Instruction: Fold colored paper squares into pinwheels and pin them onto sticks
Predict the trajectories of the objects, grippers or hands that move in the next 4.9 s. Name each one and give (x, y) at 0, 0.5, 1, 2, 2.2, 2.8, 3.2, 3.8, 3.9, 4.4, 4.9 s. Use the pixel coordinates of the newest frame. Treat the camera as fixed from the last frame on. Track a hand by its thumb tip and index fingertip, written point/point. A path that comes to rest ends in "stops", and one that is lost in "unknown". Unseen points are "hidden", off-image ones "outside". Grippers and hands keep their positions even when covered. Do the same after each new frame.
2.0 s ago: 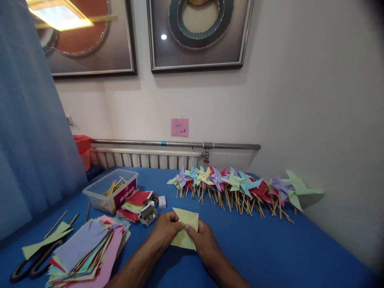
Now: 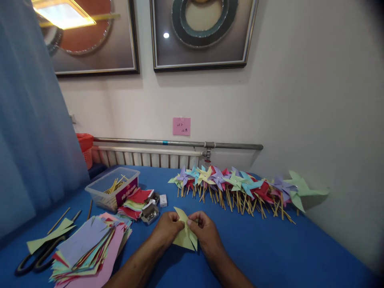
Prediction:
left hand: (185, 224)/(180, 225) (186, 225)/(181, 226) (187, 225)/(181, 227) (188, 223)/(182, 226) (186, 223)/(182, 226) (189, 223)/(183, 226) (191, 220)/(182, 226) (188, 217)/(180, 222) stops
right hand: (186, 218)/(189, 220) (186, 219)/(187, 220) (186, 218)/(187, 220) (189, 216)/(189, 220) (189, 217)/(189, 222) (189, 220)/(188, 220) (190, 219)/(189, 219) (192, 212)/(195, 209) (192, 211)/(192, 212) (185, 221)/(183, 218) (185, 219)/(185, 219)

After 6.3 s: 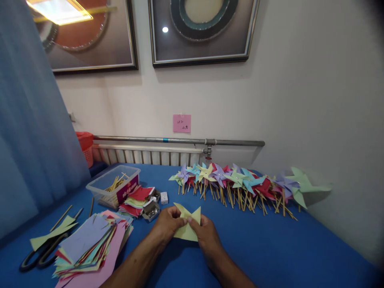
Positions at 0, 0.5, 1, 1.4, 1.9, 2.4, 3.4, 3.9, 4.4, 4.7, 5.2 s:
left hand: (192, 219)/(183, 218) (188, 216)/(181, 219) (193, 220)/(183, 219) (187, 212)/(182, 217) (187, 213)/(178, 217) (187, 212)/(178, 217) (184, 213)/(183, 214) (182, 214)/(182, 218) (178, 206)/(178, 210) (187, 212)/(182, 216) (186, 214)/(183, 216)

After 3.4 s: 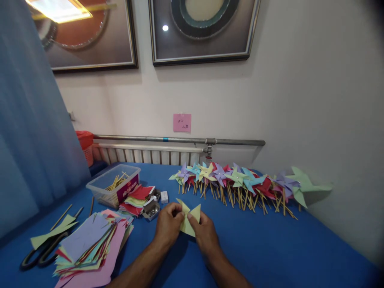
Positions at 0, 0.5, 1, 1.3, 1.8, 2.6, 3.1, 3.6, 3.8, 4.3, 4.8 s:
pale yellow-green paper pinwheel: (188, 218) (190, 219) (189, 218) (189, 218) (190, 218) (186, 217) (184, 216) (185, 216) (185, 216) (183, 214) (182, 213)
left hand: (184, 212)/(184, 213) (182, 214)/(183, 217) (179, 205)/(179, 209) (187, 211)/(182, 215) (187, 214)/(183, 216) (185, 211)/(177, 216) stops
right hand: (187, 213)/(186, 213) (186, 213)/(184, 213) (188, 210)/(186, 212) (188, 211)/(187, 212) (188, 210)/(187, 212) (191, 208)/(188, 215) (191, 208)/(189, 211) (194, 206)/(192, 206) (194, 206)/(193, 203) (193, 212)/(193, 198) (189, 212)/(189, 215)

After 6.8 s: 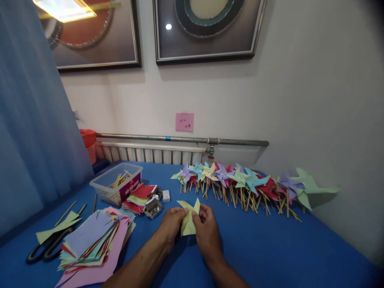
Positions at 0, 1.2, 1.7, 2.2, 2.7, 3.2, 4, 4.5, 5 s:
pale yellow-green paper pinwheel: (190, 216) (184, 209) (187, 210) (187, 211) (190, 213) (193, 214) stops
left hand: (192, 208)/(188, 216) (187, 206)/(180, 212) (189, 209)/(184, 214) (191, 210)/(185, 215) (192, 212)/(186, 217) (193, 211)/(189, 219) (193, 210)/(187, 216) stops
right hand: (192, 209)/(196, 204) (188, 215)/(186, 216) (190, 212)/(192, 220) (190, 212)/(194, 217) (188, 214)/(191, 212) (188, 213)/(188, 210) (189, 213)/(189, 211) stops

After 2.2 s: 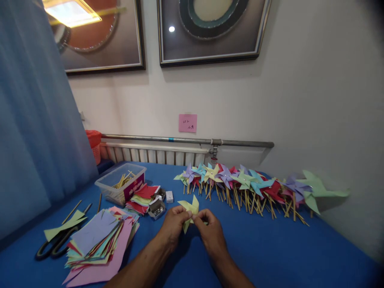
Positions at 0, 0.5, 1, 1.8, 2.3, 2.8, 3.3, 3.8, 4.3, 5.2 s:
pale yellow-green paper pinwheel: (190, 213) (194, 215) (196, 215) (197, 216) (197, 216) (197, 218) (193, 220) stops
left hand: (195, 212)/(188, 217) (196, 213)/(190, 218) (196, 212)/(193, 220) (197, 211)/(191, 217) (196, 213)/(190, 218) (194, 212)/(189, 218) (196, 216)/(191, 219) (196, 217)/(192, 220) (198, 221)/(191, 219) (195, 220)/(191, 221)
right hand: (194, 213)/(197, 219) (192, 216)/(195, 214) (191, 215)/(191, 212) (193, 214)/(192, 213) (192, 215)/(193, 213) (191, 216)/(193, 215) (190, 220)/(193, 215) (188, 222)/(191, 215) (190, 218)/(194, 216) (190, 218)/(190, 215)

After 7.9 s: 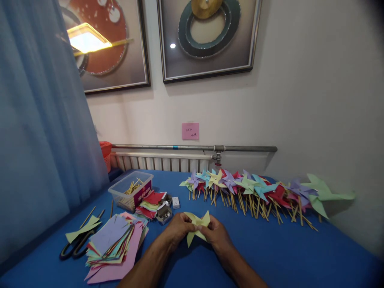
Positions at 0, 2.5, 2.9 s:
left hand: (200, 230)/(201, 227) (176, 270)/(172, 282) (185, 248)/(183, 257)
right hand: (195, 224)/(197, 221) (198, 231)/(199, 227) (203, 227)/(204, 216)

